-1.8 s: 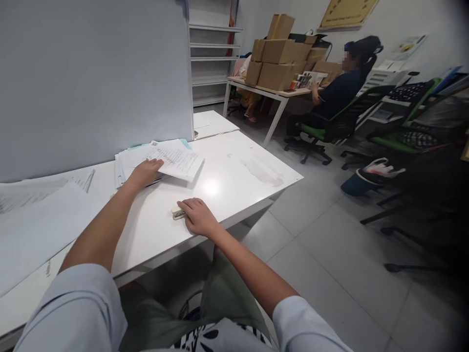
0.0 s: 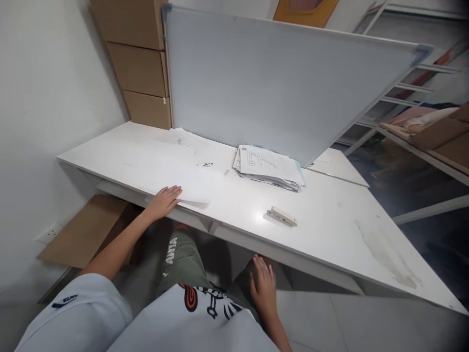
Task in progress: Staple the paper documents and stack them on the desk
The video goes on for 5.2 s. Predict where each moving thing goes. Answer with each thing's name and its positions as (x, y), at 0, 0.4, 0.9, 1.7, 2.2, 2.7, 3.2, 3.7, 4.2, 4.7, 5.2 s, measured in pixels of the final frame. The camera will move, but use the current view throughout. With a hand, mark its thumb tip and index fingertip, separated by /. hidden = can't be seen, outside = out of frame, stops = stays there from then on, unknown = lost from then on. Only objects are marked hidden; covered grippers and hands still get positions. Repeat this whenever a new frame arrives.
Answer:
cream stapler: (281, 217) (281, 217) (281, 217) (281, 217) (281, 217) (281, 217) (281, 217) (281, 217) (281, 217) (277, 214) (270, 211)
mostly blank sheets with small table: (176, 181) (161, 167) (185, 197) (243, 219) (243, 227) (238, 234) (246, 239) (251, 240) (249, 241) (246, 241) (238, 229)
left hand: (179, 199)/(183, 189) (178, 174)/(176, 164) (185, 219)/(191, 205) (196, 217)/(199, 215) (222, 239)/(223, 246) (236, 258)/(236, 259) (233, 246)/(231, 240) (229, 243)/(228, 237) (228, 236)/(227, 234) (228, 236)/(226, 234) (223, 236)/(222, 234)
right hand: (252, 271)/(251, 257) (254, 270)/(257, 258) (251, 269)/(253, 258) (254, 249)/(246, 239) (254, 250)/(253, 241) (259, 258)/(255, 248) (256, 271)/(253, 260) (266, 275)/(262, 269) (314, 257)/(314, 252) (286, 211)/(271, 211) (278, 210)/(267, 207)

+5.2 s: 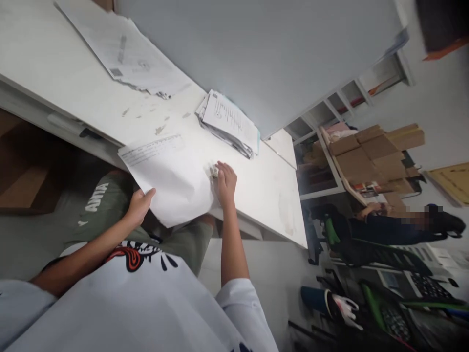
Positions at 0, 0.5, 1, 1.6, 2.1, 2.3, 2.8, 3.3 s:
mostly blank sheets with small table: (171, 179) (167, 184) (164, 188) (169, 188) (172, 186) (173, 187) (178, 188) (154, 189)
left hand: (157, 189)/(157, 188) (152, 189)/(152, 191) (146, 189)/(146, 191) (151, 188)/(150, 189) (159, 184)/(157, 186) (160, 184)/(158, 186) (162, 183)/(160, 186) (130, 191)/(130, 193)
right hand: (222, 171)/(212, 167) (208, 176)/(206, 171) (209, 176)/(206, 171) (209, 176)/(207, 171) (210, 175)/(212, 176) (212, 174)/(213, 179) (210, 175)/(210, 182) (209, 221)/(203, 219)

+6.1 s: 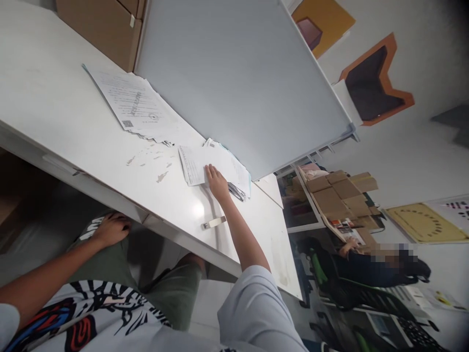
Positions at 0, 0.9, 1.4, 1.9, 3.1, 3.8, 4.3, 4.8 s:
mostly blank sheets with small table: (211, 166) (226, 165) (231, 170) stops
document with diagonal watermark and QR code: (132, 104) (132, 104) (132, 104) (131, 110) (143, 129) (114, 178) (126, 198) (140, 200)
left hand: (127, 228)/(129, 229) (126, 225)/(129, 228) (127, 228)/(129, 231) (123, 231)/(125, 233) (121, 231)/(124, 234) (116, 225)/(121, 228) (84, 207)/(87, 200) (109, 221)/(113, 221)
right hand: (214, 179)/(206, 167) (220, 175)/(222, 166) (178, 147)/(181, 138) (137, 137)/(139, 138) (138, 145)/(135, 148) (141, 214)/(127, 202) (153, 241)/(137, 232) (166, 236)/(153, 227)

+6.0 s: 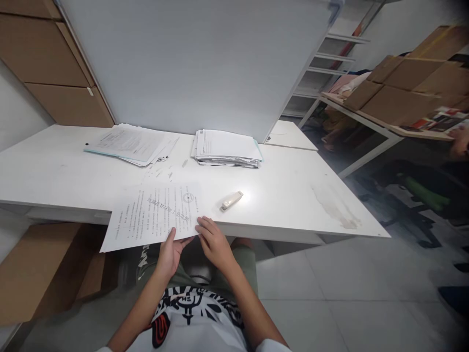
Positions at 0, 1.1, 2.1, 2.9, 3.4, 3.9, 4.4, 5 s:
document with diagonal watermark and QR code: (155, 214) (177, 215) (136, 191) (226, 137) (227, 147) stops
printed form with light blue backing sheet: (128, 143) (128, 143) (128, 143) (128, 143) (126, 143) (130, 144) (139, 145) (153, 149)
left hand: (177, 226)/(178, 217) (199, 230)/(194, 219) (164, 216)/(154, 205) (240, 138)/(242, 142) (153, 158)/(142, 149) (150, 162)/(139, 153) (148, 164)/(145, 156) (147, 165)/(148, 158)
right hand: (201, 235)/(191, 226) (239, 213)/(228, 199) (234, 200)/(233, 196) (235, 197)/(236, 194) (237, 199)/(236, 197) stops

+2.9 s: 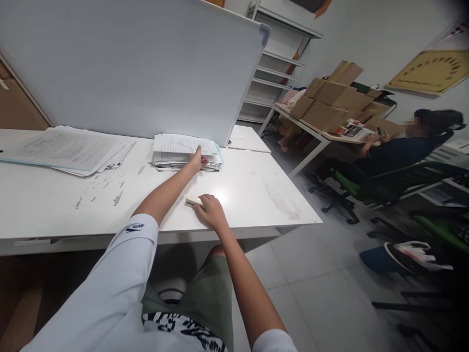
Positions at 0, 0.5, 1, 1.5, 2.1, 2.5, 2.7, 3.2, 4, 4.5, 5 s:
cream stapler: (195, 202) (194, 206) (194, 207) (193, 207) (192, 207) (193, 208) (193, 207) (194, 206) (196, 208) (196, 213) (196, 213)
document with diagonal watermark and QR code: (185, 146) (187, 155) stops
printed form with light blue backing sheet: (62, 150) (62, 154) (65, 154) (77, 156) (96, 160) (97, 160) (91, 158) (99, 211) (86, 223) (106, 215) (106, 228)
white sheet with round emblem: hidden hidden hidden hidden hidden hidden hidden (36, 234) (8, 234) (49, 215) (53, 206)
left hand: (199, 147)/(202, 150) (102, 170)/(87, 160) (98, 174)/(84, 165) (95, 178)/(93, 167) (94, 179)/(96, 169) (90, 174)/(92, 176) (87, 176)/(89, 180) (136, 229)/(131, 235) (92, 260)/(111, 247) (118, 245)/(140, 233) (132, 272)/(126, 263)
right hand: (195, 206)/(197, 202) (197, 208)/(197, 206) (197, 210)/(197, 207) (196, 211)/(198, 210) (196, 211)/(197, 210) (197, 211)/(197, 209) (196, 210)/(197, 208) (197, 210)/(197, 207) (199, 211)/(199, 206) (183, 246)/(178, 244) (149, 247)/(153, 256)

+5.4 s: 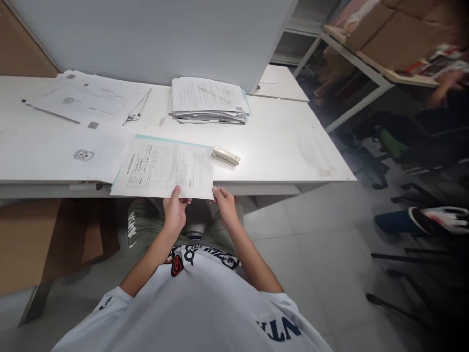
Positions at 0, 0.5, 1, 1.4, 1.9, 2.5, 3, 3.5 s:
printed form with light blue backing sheet: (166, 169) (163, 167) (170, 167) (175, 167) (181, 163) (181, 167) (199, 122) (215, 78)
left hand: (180, 184)/(179, 186) (191, 185)/(185, 178) (198, 181)/(190, 174) (201, 181)/(203, 180) (208, 184)/(201, 179) (204, 182)/(198, 178) unknown
right hand: (214, 187)/(216, 198) (230, 161)/(223, 145) (234, 163)/(225, 150) (234, 162)/(227, 145) (233, 162)/(225, 152) (230, 160)/(221, 156) (228, 159)/(223, 152) (225, 156)/(221, 152)

